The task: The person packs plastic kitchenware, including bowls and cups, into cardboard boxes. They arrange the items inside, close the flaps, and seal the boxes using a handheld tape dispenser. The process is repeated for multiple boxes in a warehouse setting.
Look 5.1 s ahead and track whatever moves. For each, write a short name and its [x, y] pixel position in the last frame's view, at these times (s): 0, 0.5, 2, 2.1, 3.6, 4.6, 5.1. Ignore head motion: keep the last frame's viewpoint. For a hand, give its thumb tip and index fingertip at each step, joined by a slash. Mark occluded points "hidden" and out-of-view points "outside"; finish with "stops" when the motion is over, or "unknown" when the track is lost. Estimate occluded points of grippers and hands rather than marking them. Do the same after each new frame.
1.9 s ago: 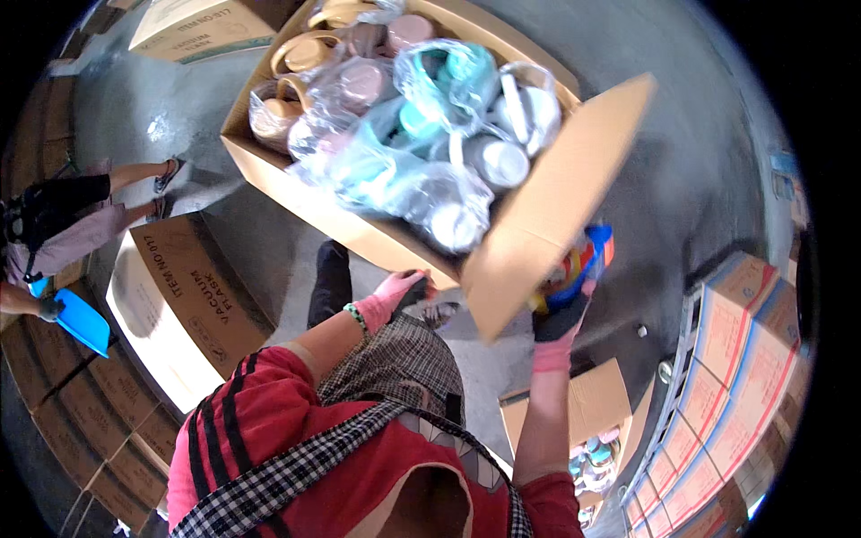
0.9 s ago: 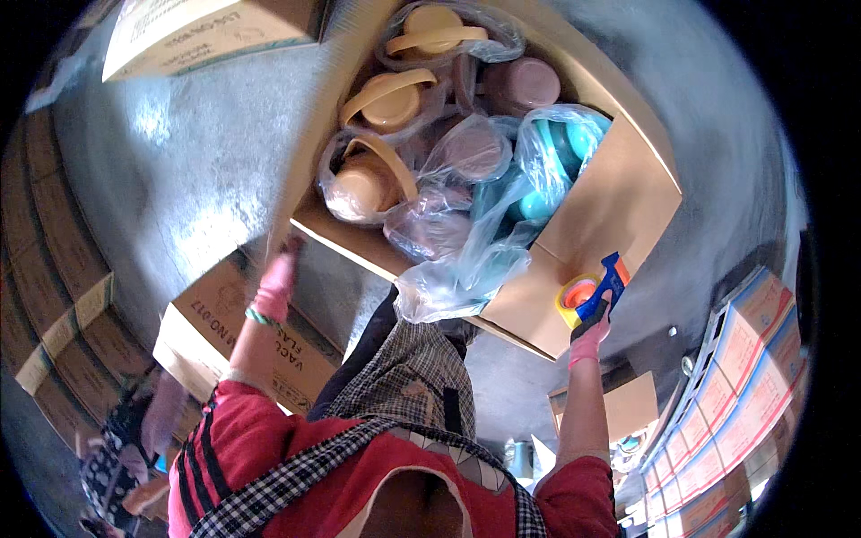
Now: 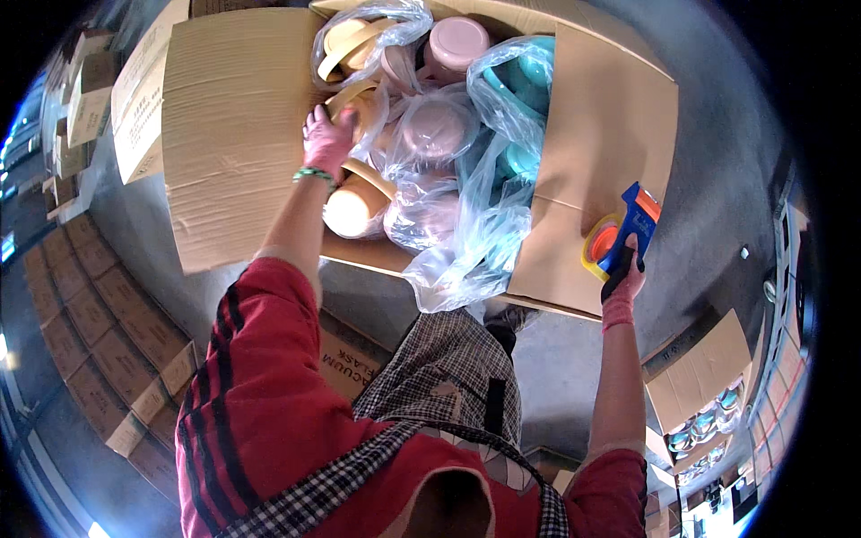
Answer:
blue and orange tape dispenser: [623, 234] [626, 237] [621, 237] [620, 238] [680, 83] [581, 112] [566, 172]
cardboard box of flasks: [464, 155] [468, 154] [470, 199] [468, 197] [511, 149] [495, 156] [474, 153]
left hand: [360, 117]/[325, 113] [352, 46]/[321, 41] [304, 232]/[312, 231] [306, 236]/[311, 236] [468, 198]/[408, 174] [500, 198]/[462, 138] [498, 179]/[471, 125]
right hand: [633, 239]/[629, 236] [639, 244]/[632, 240] [629, 240]/[626, 233] [628, 240]/[626, 232] [683, 72]/[670, 77] [587, 123]/[593, 133] [583, 191]/[586, 170]

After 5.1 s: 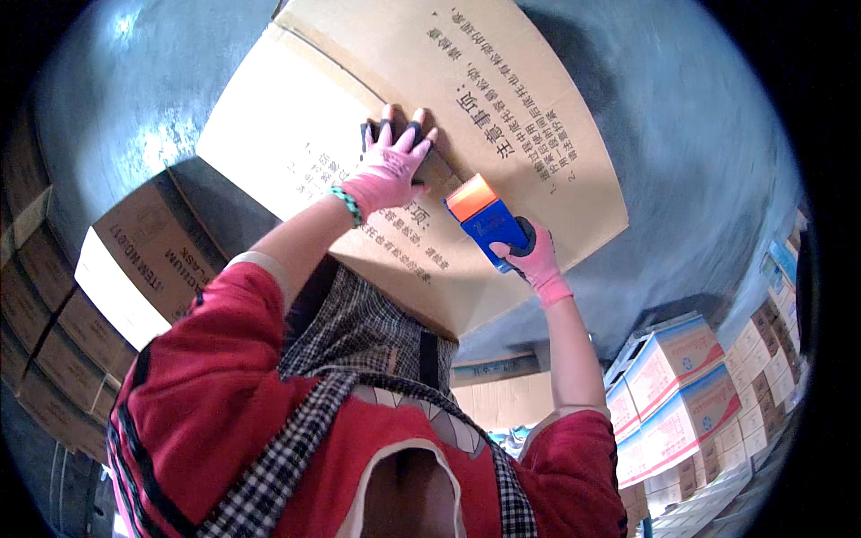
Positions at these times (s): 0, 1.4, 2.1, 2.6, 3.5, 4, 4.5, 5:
blue and orange tape dispenser: [487, 222] [390, 115] [534, 295] [542, 311] [415, 373] [272, 374] hidden hidden
cardboard box of flasks: [420, 155] [432, 143] [438, 168] [475, 165] [481, 200] [472, 212] [180, 376] [180, 376]
left hand: [423, 187]/[436, 128] [279, 10]/[268, 34] [464, 218]/[464, 173] [481, 226]/[473, 188] [486, 268]/[491, 249] [452, 237]/[499, 218] [399, 360]/[406, 340] [354, 405]/[360, 392]
right hand: [491, 248]/[504, 229] [375, 127]/[408, 126] [539, 317]/[552, 294] [539, 332]/[550, 315] [413, 375]/[405, 379] [268, 376]/[259, 374] [170, 389]/[152, 382] [184, 377]/[169, 360]

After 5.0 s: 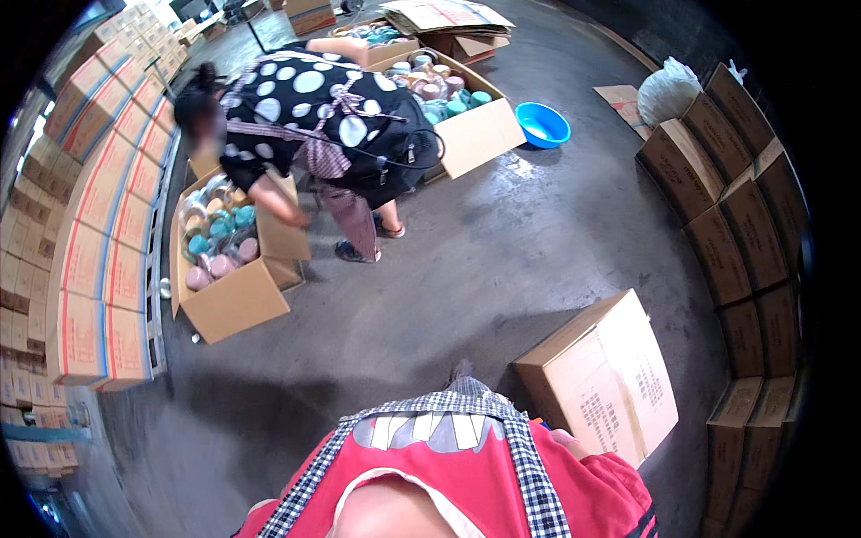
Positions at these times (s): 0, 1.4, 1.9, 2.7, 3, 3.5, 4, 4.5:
blue and orange tape dispenser: hidden [635, 182] [606, 121] [566, 62] [580, 74] [551, 70] [530, 77] hidden
cardboard box of flasks: [447, 110] [447, 110] [447, 110] [440, 95] [449, 115] [459, 122] [473, 102] [475, 98]
left hand: [357, 426]/[356, 426] [467, 159]/[461, 169] [506, 96]/[503, 105] [505, 90]/[489, 93] [496, 105]/[486, 112] [522, 142]/[519, 144] [525, 84]/[514, 82] [496, 93]/[483, 92]
right hand: [531, 433]/[541, 441] [633, 181]/[635, 189] [615, 115]/[621, 125] [565, 61]/[571, 65] [582, 72]/[587, 70] [551, 69]/[552, 68] [525, 78]/[529, 80] [494, 88]/[494, 94]

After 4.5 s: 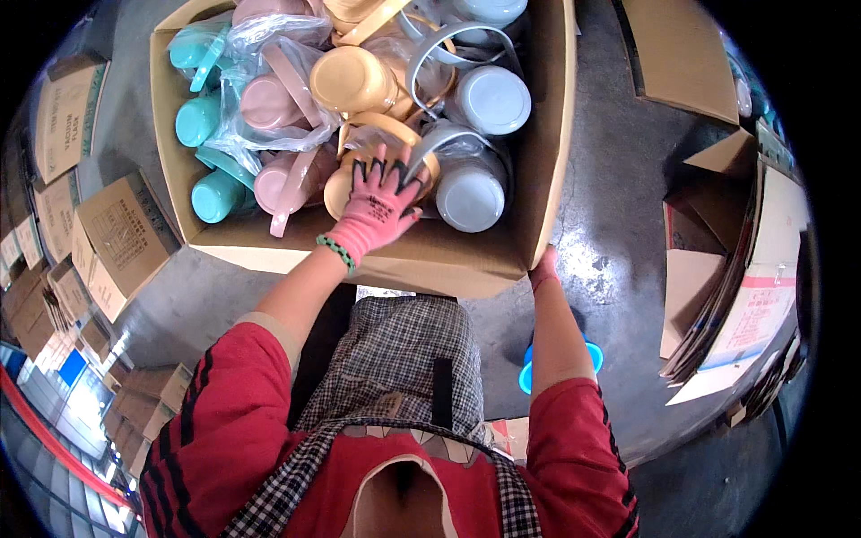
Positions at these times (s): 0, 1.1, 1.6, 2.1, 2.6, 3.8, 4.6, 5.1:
blue and orange tape dispenser: hidden [491, 159] [494, 156] [494, 163] [495, 152] hidden [245, 45] [366, 76]
cardboard box of flasks: [363, 134] [224, 166] [224, 157] [260, 161] [206, 181] [341, 74] [290, 108] [268, 103]
left hand: [415, 214]/[426, 173] [251, 192]/[218, 164] [170, 239]/[178, 229] [238, 237]/[225, 214] [125, 356]/[156, 318] [288, 132]/[230, 154] [292, 127]/[245, 142] [296, 91]/[280, 74]
right hand: [540, 236]/[529, 229] [488, 162]/[500, 164] [497, 153]/[507, 157] [494, 152]/[502, 158] [495, 141]/[502, 155] outside [247, 63]/[273, 44] [368, 90]/[394, 68]

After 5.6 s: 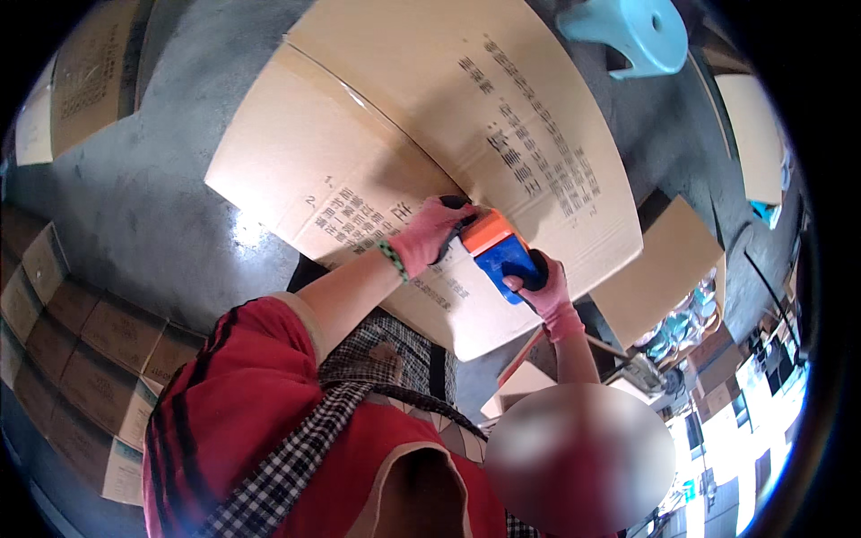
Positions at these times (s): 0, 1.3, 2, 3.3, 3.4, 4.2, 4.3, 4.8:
blue and orange tape dispenser: [502, 256] [540, 302] [556, 344] [389, 452] [389, 452] [554, 439] [553, 439] [559, 427]
cardboard box of flasks: [430, 172] [461, 199] [455, 188] [510, 225] [521, 227] stops
stack of flattened cardboard boxes: [619, 374] [619, 374] [619, 374] [619, 374] [619, 374] [602, 427] [605, 423] [607, 432]
left hand: [476, 209]/[481, 212] [294, 33]/[267, 27] [516, 252]/[498, 228] [561, 329]/[568, 294] [572, 335]/[580, 300] [609, 381]/[609, 357] [606, 377]/[604, 356] [614, 377]/[616, 370]
right hand: [502, 286]/[518, 260] [542, 331]/[558, 304] [557, 363]/[568, 344] [394, 452]/[383, 453] [396, 452]/[383, 452] [554, 439]/[548, 439] [556, 438]/[549, 437] [562, 425]/[552, 427]

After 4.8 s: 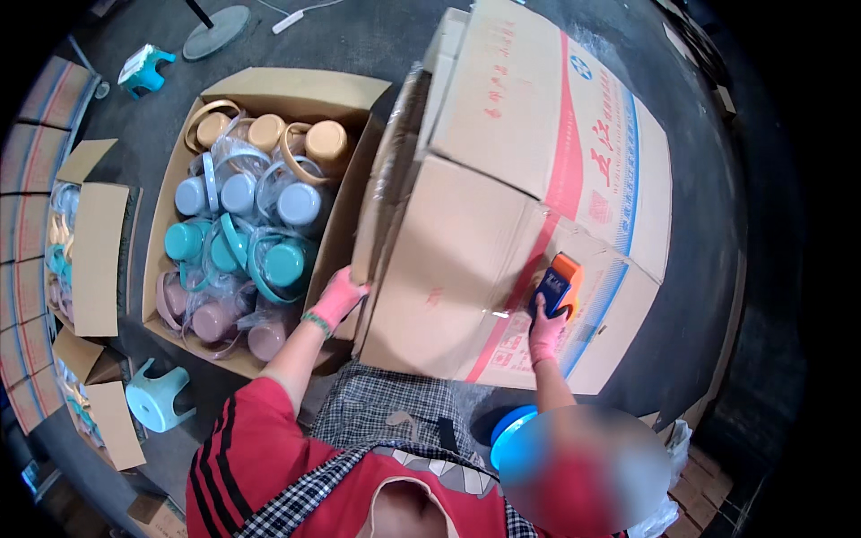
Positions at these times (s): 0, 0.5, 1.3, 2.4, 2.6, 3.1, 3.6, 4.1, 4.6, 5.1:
blue and orange tape dispenser: [557, 286] [636, 221] [630, 235] [641, 196] [635, 215] [468, 128] [430, 112] [363, 37] [287, 43] [253, 131]
cardboard box of flasks: [253, 222] [253, 222] [253, 222] [253, 222] [253, 222] [276, 235] [269, 236] [273, 231] [266, 238] [261, 254]
stack of flattened cardboard boxes: [518, 208] [593, 161] [593, 168] [608, 146] [597, 142] [548, 99] stops
left hand: [372, 285]/[369, 272] [510, 224]/[494, 220] [488, 228]/[474, 219] [509, 155]/[488, 154] [500, 205]/[481, 203] [285, 358]/[275, 371] [253, 214]/[227, 207] [239, 144]/[226, 138] [305, 146]/[279, 139] [266, 350]/[253, 370]
right hand: [542, 296]/[561, 299] [630, 227]/[636, 236] [620, 241]/[627, 243] [633, 200]/[638, 206] [631, 218]/[637, 219] [462, 129]/[476, 135] [419, 91]/[417, 91] [372, 52]/[384, 65] [292, 30]/[304, 49] [256, 127]/[265, 124]

